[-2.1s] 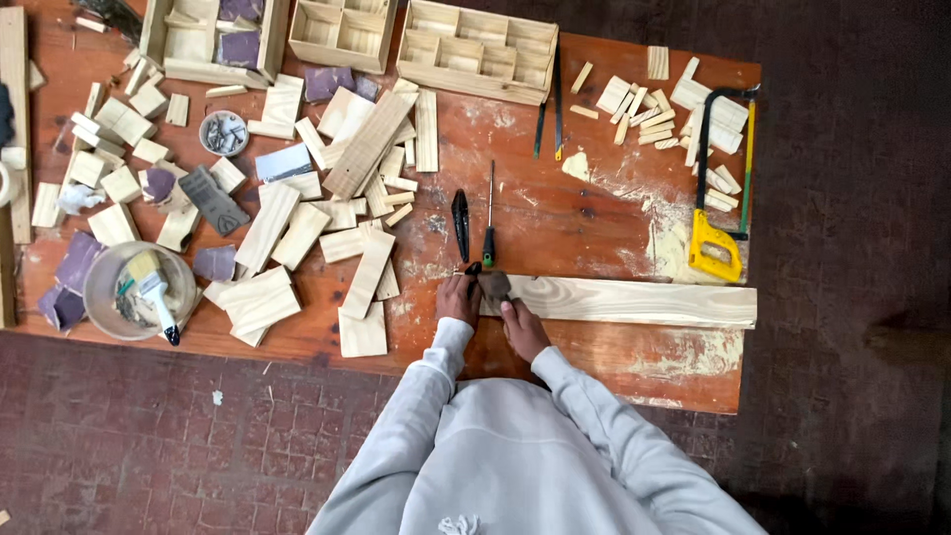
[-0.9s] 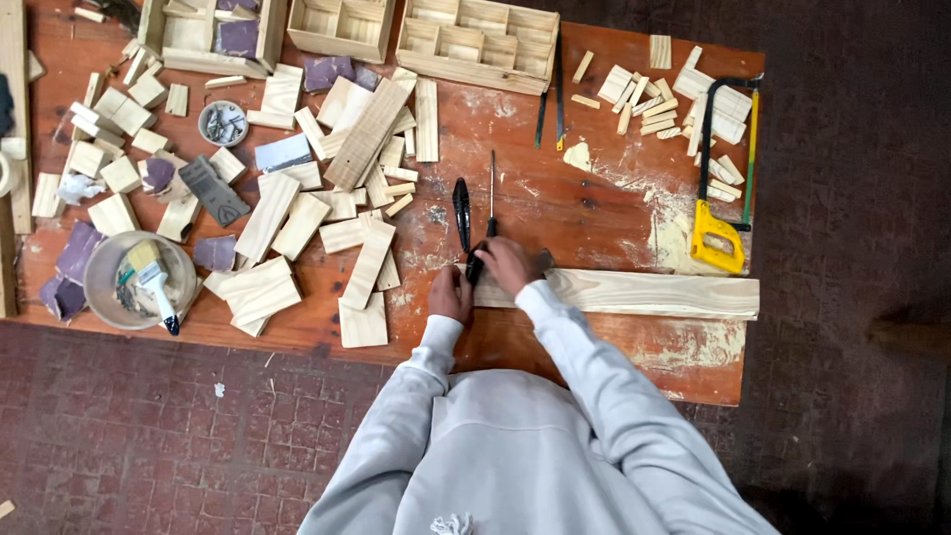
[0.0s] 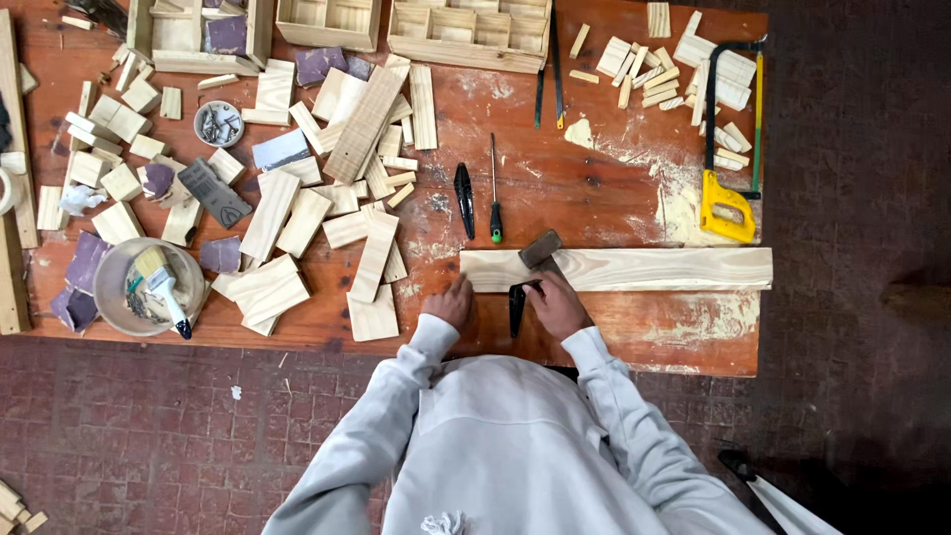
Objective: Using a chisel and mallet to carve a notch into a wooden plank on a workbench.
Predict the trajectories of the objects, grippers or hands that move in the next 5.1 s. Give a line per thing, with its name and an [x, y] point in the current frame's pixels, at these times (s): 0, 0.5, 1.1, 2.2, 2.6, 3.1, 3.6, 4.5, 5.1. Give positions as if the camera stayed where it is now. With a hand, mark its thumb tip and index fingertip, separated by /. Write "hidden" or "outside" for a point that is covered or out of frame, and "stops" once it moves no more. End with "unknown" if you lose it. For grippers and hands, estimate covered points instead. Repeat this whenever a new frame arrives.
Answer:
black metal shelf bracket: [516, 306] [489, 281] [476, 269] [477, 270] [477, 270] [477, 270] [476, 270] [477, 269] [502, 299]
left hand: [466, 301]/[469, 285] [473, 317]/[466, 311] [476, 310]/[474, 301] [479, 314]/[477, 300] [477, 318]/[475, 302] [478, 316]/[474, 305] [477, 317]/[472, 308] [473, 324]/[473, 309] [484, 318]/[471, 322]
right hand: [525, 286]/[528, 280] [497, 265]/[507, 268] [477, 246]/[480, 245] [478, 246]/[481, 245] [477, 248]/[483, 248] [477, 249]/[481, 245] [479, 249]/[481, 244] [478, 248]/[483, 246] [504, 282]/[509, 280]

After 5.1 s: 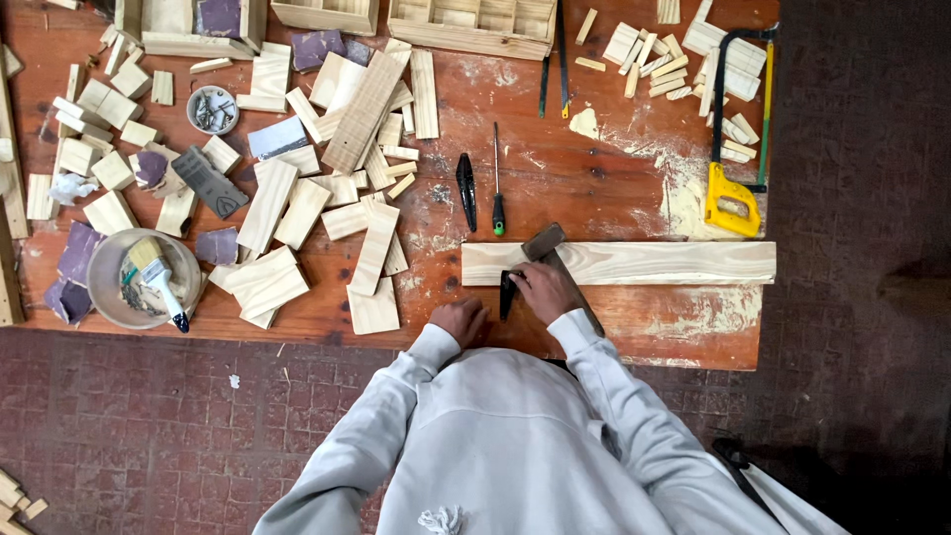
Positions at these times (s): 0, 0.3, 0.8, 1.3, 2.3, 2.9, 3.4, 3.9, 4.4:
black metal shelf bracket: [507, 291] [509, 289] [509, 285] [516, 281] [681, 293] [711, 284] [709, 281] [710, 281] [726, 281]
long pale wooden plank: [618, 263] [618, 263] [618, 263] [618, 263] [618, 260] [589, 271] [576, 270] stops
left hand: [488, 310]/[475, 314] [487, 319]/[475, 320] [492, 321]/[488, 314] [518, 317]/[512, 315] [618, 285]/[616, 279] [585, 300]/[582, 287] [649, 296]/[651, 288] [711, 298]/[707, 299] [670, 296]/[662, 300]
right hand: [509, 275]/[514, 272] [511, 276]/[514, 262] [525, 288]/[536, 276] [519, 259]/[517, 252] [710, 275]/[706, 272] [737, 265]/[732, 262] [735, 261]/[727, 258] [737, 261]/[731, 252] [760, 263]/[784, 239]

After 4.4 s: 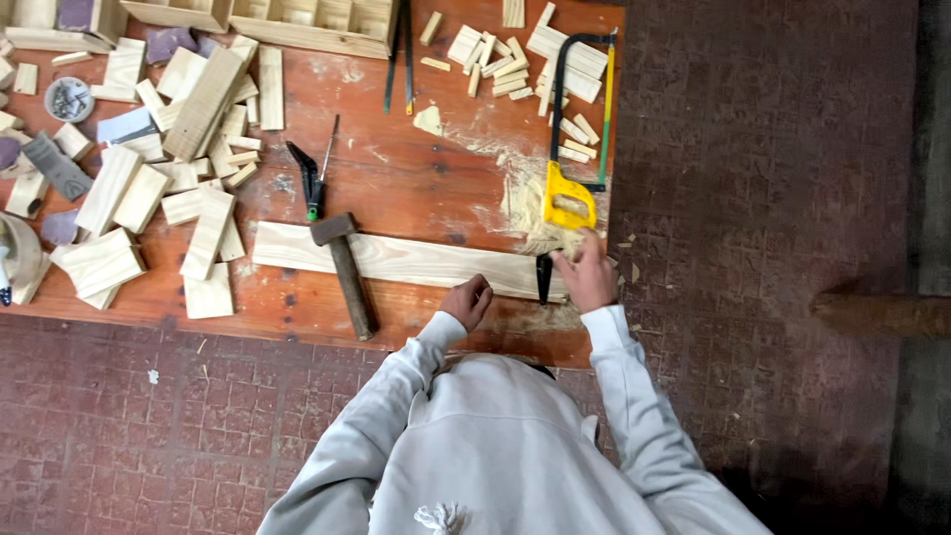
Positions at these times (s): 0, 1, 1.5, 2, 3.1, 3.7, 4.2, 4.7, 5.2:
hammer with dark wooden handle: [348, 276] [338, 259] [462, 293] [570, 324] stops
black metal shelf bracket: [544, 276] [525, 269] [525, 269] [525, 269] [539, 268] stops
left hand: [490, 289]/[485, 294] [357, 260]/[356, 257] [426, 278]/[423, 274] [511, 281]/[512, 276] [525, 288]/[523, 285] [529, 267]/[527, 263] stops
right hand: [554, 255]/[578, 232] [347, 287]/[361, 270] [452, 313]/[469, 313] [564, 345]/[571, 353] [564, 341]/[579, 328] [567, 333]/[575, 337] [566, 339]/[579, 324] [568, 341]/[577, 332] [566, 337]/[571, 336]

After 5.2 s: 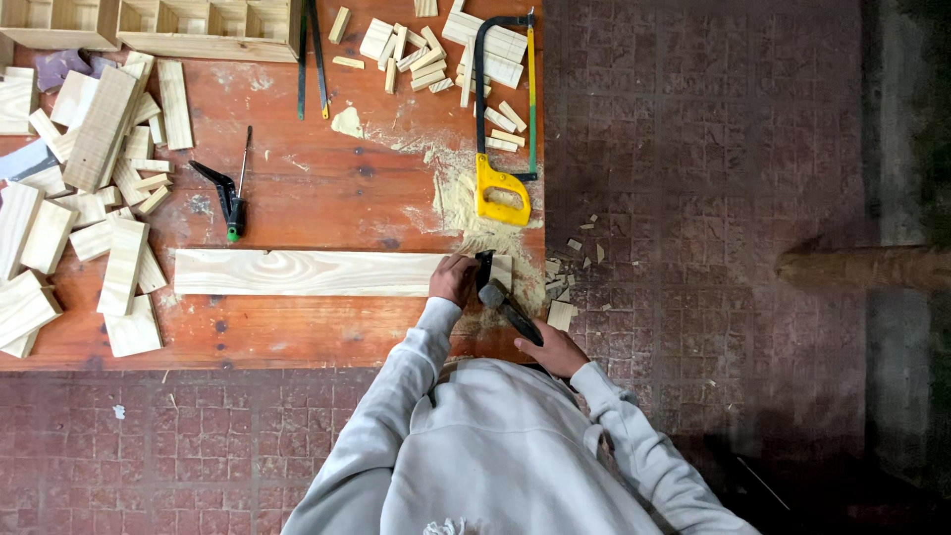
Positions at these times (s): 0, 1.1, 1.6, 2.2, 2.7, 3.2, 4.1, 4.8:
hammer with dark wooden handle: [514, 317] [507, 299] [506, 300] [505, 299] [506, 300] [514, 303] [511, 322] [511, 323]
right hand: [514, 335]/[522, 333] [504, 326]/[503, 321] [503, 327]/[504, 328] [500, 323]/[500, 322] [501, 325]/[500, 319] [510, 331]/[511, 332] [514, 346]/[534, 326] [520, 349]/[535, 337]

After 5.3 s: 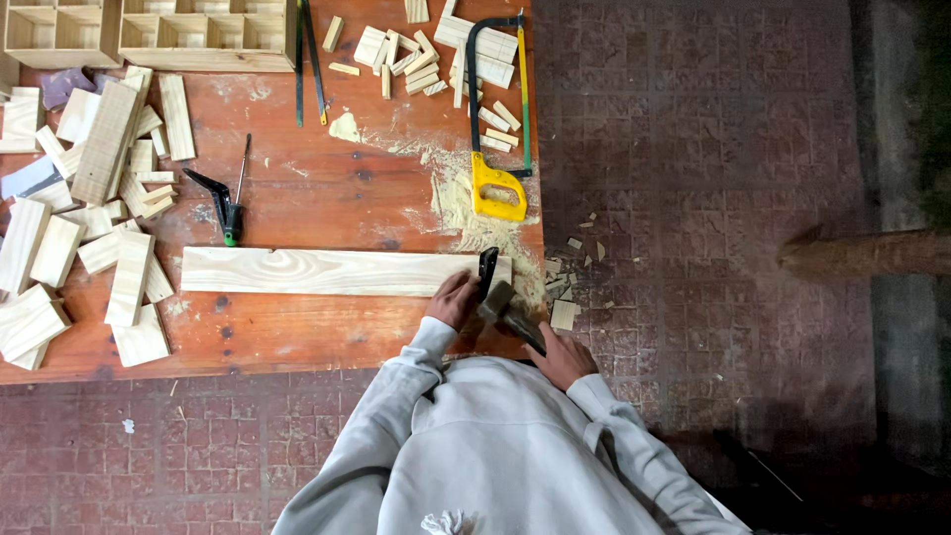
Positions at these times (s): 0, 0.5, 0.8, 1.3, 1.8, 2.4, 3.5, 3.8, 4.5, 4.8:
hammer with dark wooden handle: [517, 320] [536, 249] [528, 255] [522, 266] [526, 291] stops
right hand: [523, 346]/[540, 327] [530, 269]/[551, 254] [525, 282]/[543, 269] [512, 288]/[533, 272] [482, 258]/[484, 253] [481, 258]/[481, 252] [483, 262]/[487, 253] [481, 258]/[493, 263] stops

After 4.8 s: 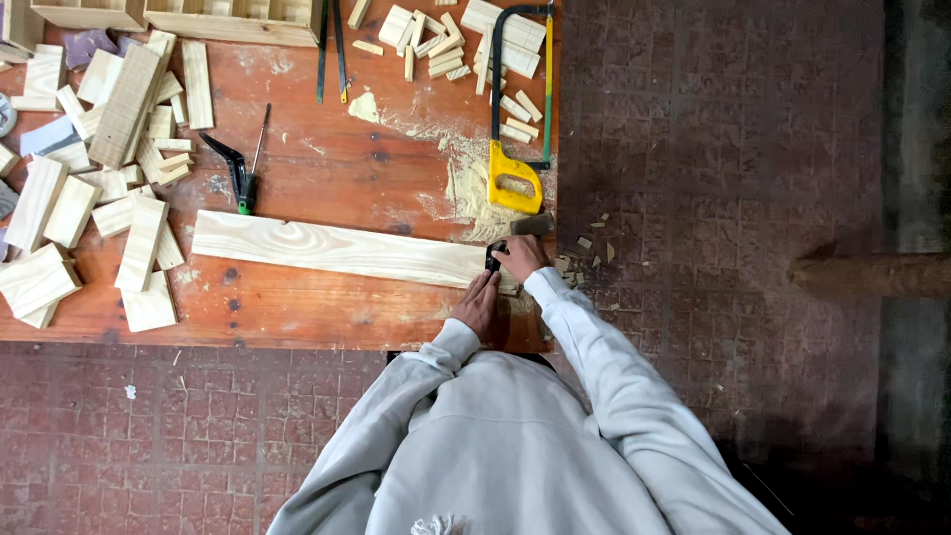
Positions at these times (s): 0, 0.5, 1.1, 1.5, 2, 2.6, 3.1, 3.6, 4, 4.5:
left hand: [490, 300]/[498, 279] [490, 302]/[498, 279] [487, 290]/[488, 278] [493, 264]/[491, 262] [494, 291]/[494, 286] [496, 292]/[494, 285] [493, 268]/[489, 264] stops

